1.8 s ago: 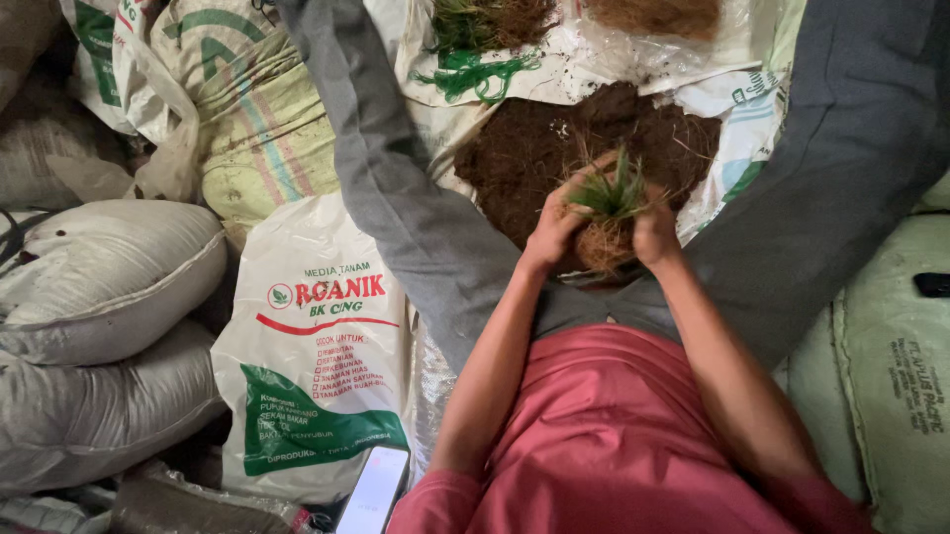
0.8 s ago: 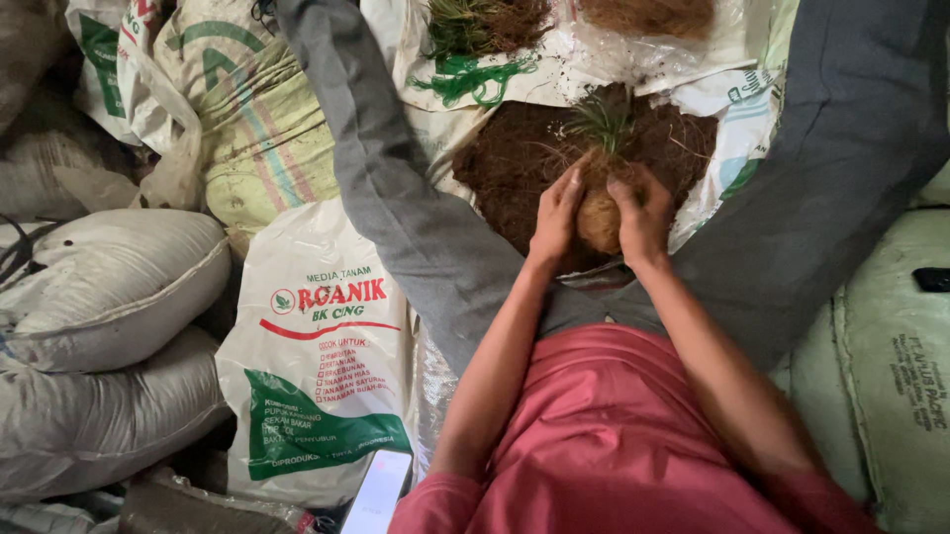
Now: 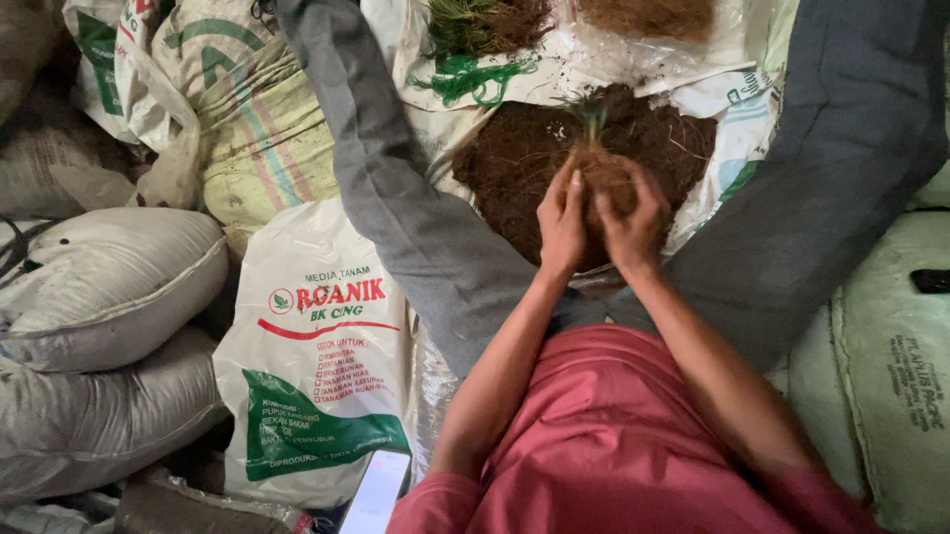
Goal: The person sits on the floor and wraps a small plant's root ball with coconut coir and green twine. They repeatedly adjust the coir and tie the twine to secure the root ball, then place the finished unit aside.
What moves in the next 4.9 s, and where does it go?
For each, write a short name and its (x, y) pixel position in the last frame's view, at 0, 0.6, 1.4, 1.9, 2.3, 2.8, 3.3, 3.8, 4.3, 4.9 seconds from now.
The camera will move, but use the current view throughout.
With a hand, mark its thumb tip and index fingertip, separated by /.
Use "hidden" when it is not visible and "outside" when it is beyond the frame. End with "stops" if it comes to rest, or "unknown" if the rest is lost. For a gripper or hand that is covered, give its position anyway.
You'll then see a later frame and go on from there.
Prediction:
plant with coir-wrapped root ball: (601, 185) (603, 209) (593, 185) (580, 198) (583, 198) (604, 194) (584, 192) (594, 229) (597, 239) (586, 200)
left hand: (574, 177)/(573, 156) (584, 201)/(594, 167) (572, 188)/(569, 160) (555, 179)/(568, 168) (555, 173)/(573, 163) (594, 210)/(589, 170) (588, 202)/(582, 188) (597, 204)/(604, 161) (588, 192)/(613, 198) (549, 167)/(574, 151)
right hand: (597, 186)/(614, 159) (638, 181)/(622, 166) (616, 195)/(617, 162) (618, 169)/(611, 173) (574, 216)/(582, 166) (652, 177)/(634, 160) (592, 189)/(598, 164) (618, 181)/(594, 183) (604, 188)/(583, 201) (595, 189)/(599, 164)

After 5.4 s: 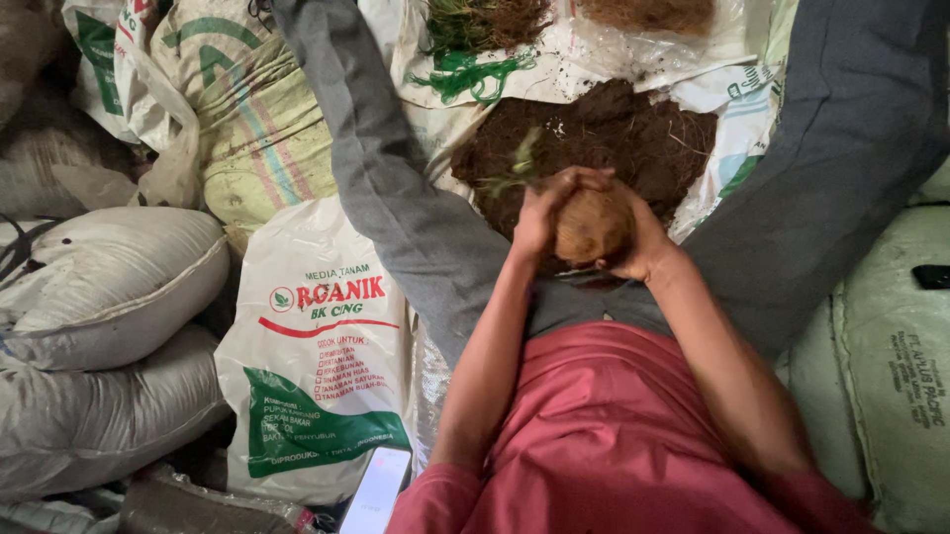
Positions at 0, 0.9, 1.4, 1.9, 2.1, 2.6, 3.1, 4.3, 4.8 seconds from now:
plant with coir-wrapped root ball: (589, 223) (599, 212) (582, 195) (606, 213) (602, 214) (590, 184) (603, 214) (584, 170) (587, 120)
left hand: (569, 182)/(594, 185) (576, 175)/(608, 161) (529, 161)/(561, 157) (584, 183)/(612, 162) (567, 180)/(589, 182) (550, 164)/(575, 147) (576, 174)/(601, 176) (549, 137)/(569, 140) (547, 86)/(575, 73)
right hand: (618, 175)/(572, 193) (638, 179)/(613, 170) (625, 194)/(616, 149) (642, 171)/(619, 163) (650, 165)/(590, 181) (579, 217)/(597, 157) (649, 167)/(596, 171) (592, 165)/(596, 139) (606, 94)/(600, 82)

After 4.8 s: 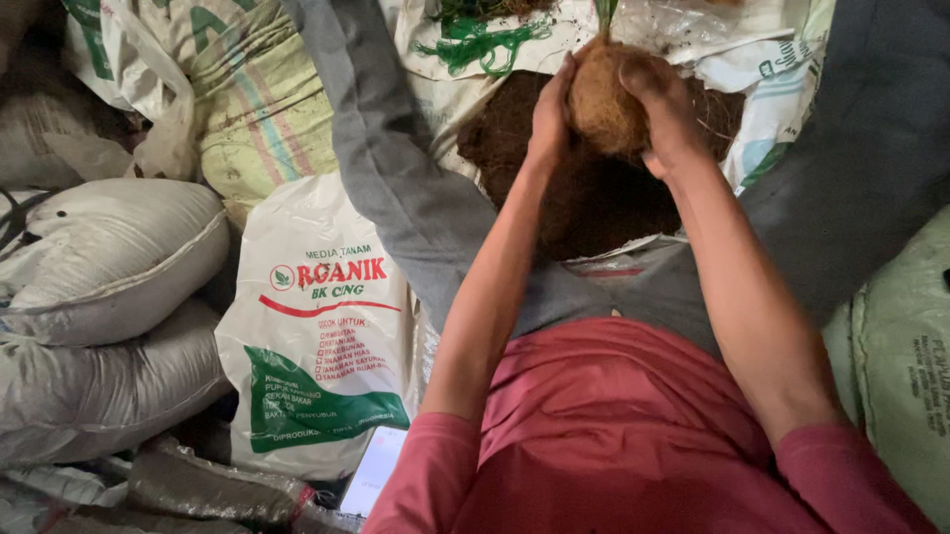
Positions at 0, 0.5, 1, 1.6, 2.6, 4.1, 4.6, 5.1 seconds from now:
plant with coir-wrapped root ball: (609, 101) (589, 86) (580, 89) (521, 139) (524, 158) stops
length of green twine: (506, 44) (506, 44) (506, 44) (506, 44) (507, 84) (597, 134) (623, 180) (620, 148)
left hand: (565, 59)/(596, 45) (562, 62)/(553, 54) (555, 98)/(548, 82) (519, 158)/(513, 149) (496, 98)/(502, 80) (579, 98)/(587, 96) (616, 157)/(612, 148) (578, 147)/(579, 144)
right hand: (632, 72)/(624, 57) (598, 84)/(613, 69) (587, 102)/(614, 84) (523, 163)/(544, 134) (524, 103)/(522, 82) (633, 133)/(628, 95) (626, 173)/(622, 151) (663, 132)/(659, 124)

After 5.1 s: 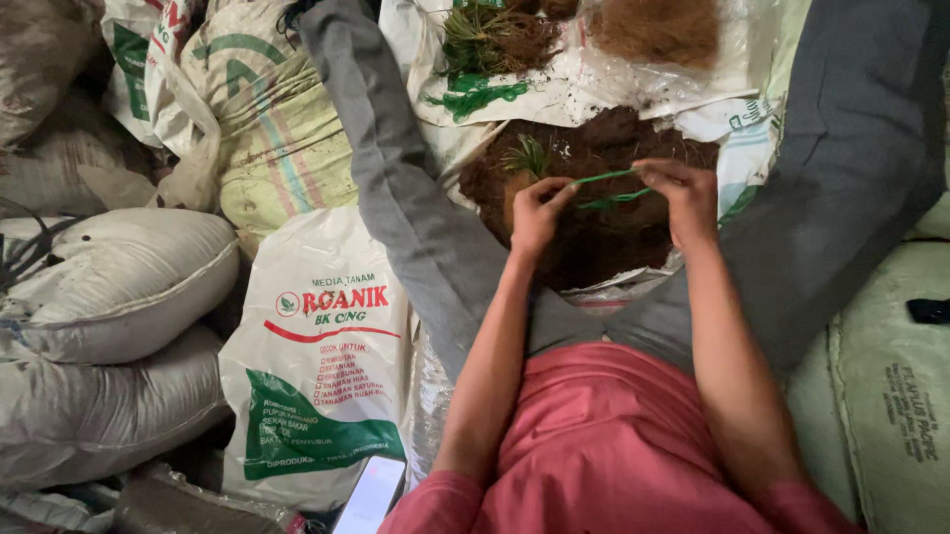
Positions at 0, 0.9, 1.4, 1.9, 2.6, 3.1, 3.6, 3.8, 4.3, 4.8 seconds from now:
length of green twine: (609, 187) (624, 206) (595, 184) (603, 189) (600, 180) (572, 191) (586, 193) (580, 189) (580, 177) (556, 161)
left hand: (572, 186)/(573, 184) (553, 182)/(564, 177) (585, 194)/(594, 188) (568, 189)/(575, 185) (472, 171)/(476, 158) (581, 192)/(590, 190) (567, 185)/(575, 176) (528, 175)/(537, 163) (481, 171)/(487, 158) (561, 185)/(547, 158)
right hand: (646, 174)/(643, 168) (646, 186)/(640, 180) (597, 211)/(600, 202) (626, 185)/(627, 181) (642, 179)/(638, 197) (579, 217)/(575, 203) (612, 203)/(603, 202) (675, 172)/(668, 171) (746, 172)/(739, 173) (654, 172)/(653, 165)

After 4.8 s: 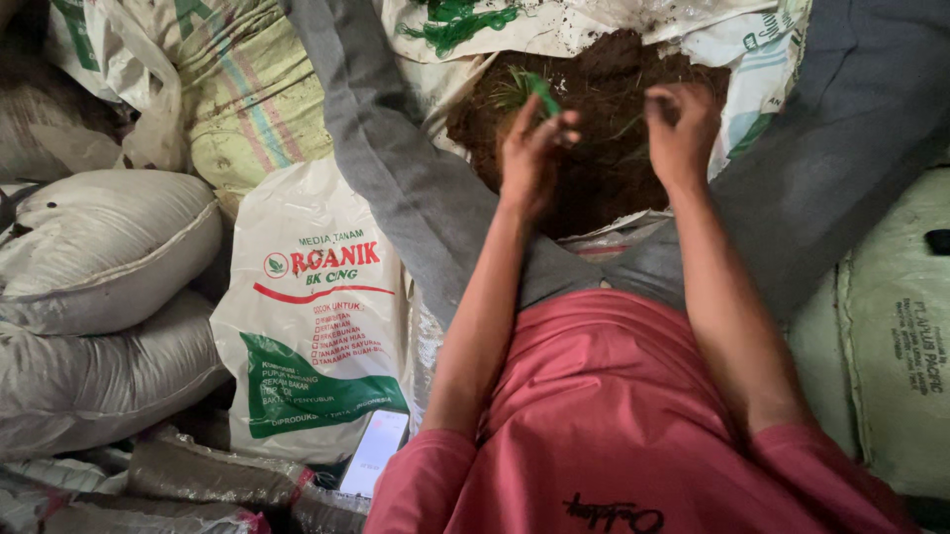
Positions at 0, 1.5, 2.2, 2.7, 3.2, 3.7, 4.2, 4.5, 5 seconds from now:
length of green twine: (546, 98) (607, 136) (591, 135) (614, 133) (572, 149) (593, 154) (566, 115) (603, 153) (600, 125)
left hand: (552, 125)/(536, 97) (543, 126)/(549, 116) (577, 138)/(580, 134) (523, 124)/(527, 122) (506, 120)/(509, 104) (583, 145)/(595, 127) (516, 123)/(516, 104) (586, 144)/(580, 102) (573, 139)/(569, 109)
right hand: (654, 104)/(653, 97) (638, 135)/(648, 115) (594, 126)/(599, 124) (682, 86)/(678, 100) (694, 86)/(686, 103) (605, 133)/(591, 130) (743, 70)/(730, 88) (633, 104)/(628, 92) (699, 75)/(705, 92)

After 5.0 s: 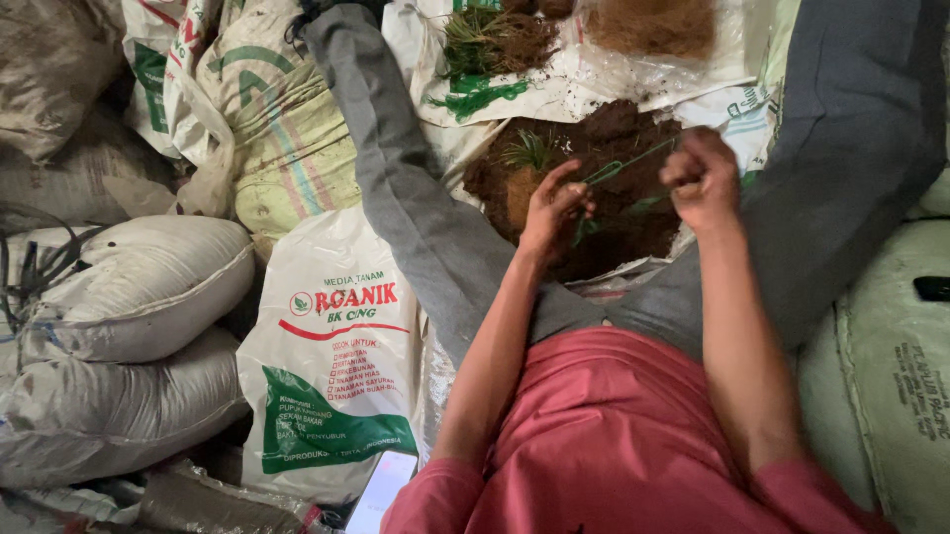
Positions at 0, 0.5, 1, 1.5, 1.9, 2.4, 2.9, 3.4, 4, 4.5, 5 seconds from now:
length of green twine: (604, 178) (578, 183) (572, 177) (612, 171) (581, 195) (619, 205) (639, 194) (617, 200) (637, 198) (622, 210) (575, 169)
left hand: (580, 190)/(577, 164) (576, 190)/(574, 164) (563, 188)/(562, 159) (523, 180)/(514, 160) (554, 193)/(551, 160) (598, 209)/(585, 162) (543, 178)/(555, 177) (613, 208)/(586, 156) (539, 166)/(553, 174) (604, 208)/(602, 195) (532, 166)/(544, 170)
right hand: (692, 137)/(699, 150) (749, 127)/(735, 135) (627, 187)/(627, 181) (757, 127)/(742, 129) (600, 213)/(596, 181) (609, 197)/(612, 184) (624, 187)/(630, 180) (618, 190)/(618, 197) (639, 187)/(645, 196) (613, 188)/(615, 194) (658, 161)/(653, 163)

